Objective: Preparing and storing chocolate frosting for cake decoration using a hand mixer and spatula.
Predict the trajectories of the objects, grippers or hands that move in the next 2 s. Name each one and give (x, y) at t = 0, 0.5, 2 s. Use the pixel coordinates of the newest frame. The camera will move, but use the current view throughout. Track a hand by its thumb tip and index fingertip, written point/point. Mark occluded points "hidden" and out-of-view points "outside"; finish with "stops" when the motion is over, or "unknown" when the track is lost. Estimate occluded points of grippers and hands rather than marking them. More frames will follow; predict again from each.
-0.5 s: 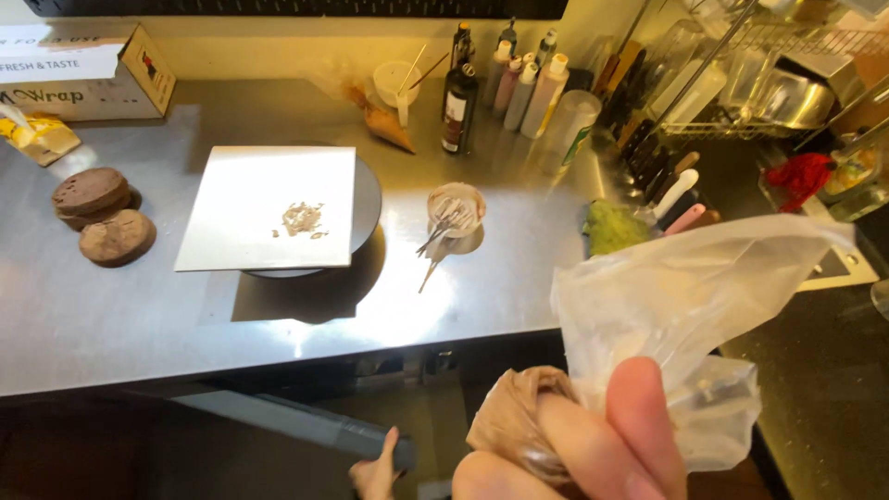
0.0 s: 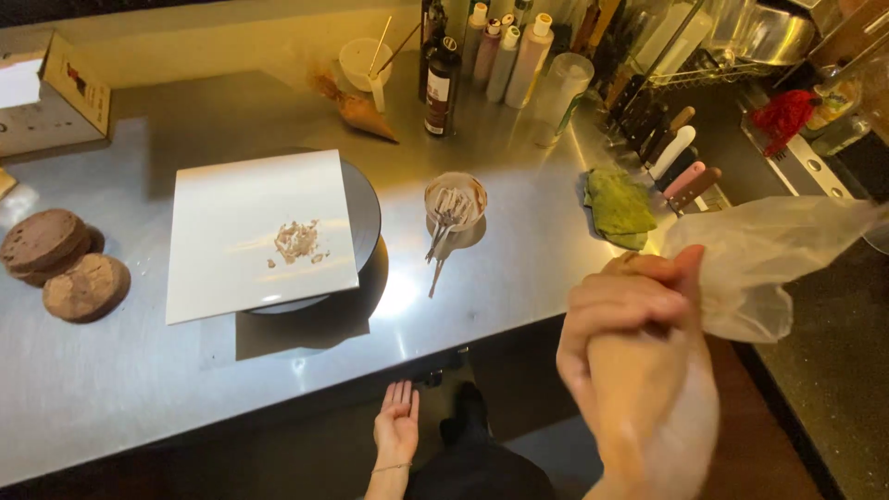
piping bag of light chocolate frosting: (653, 347) (564, 249) (629, 99)
right hand: (699, 247)/(680, 281) (566, 218)/(565, 226) (657, 34)/(656, 35)

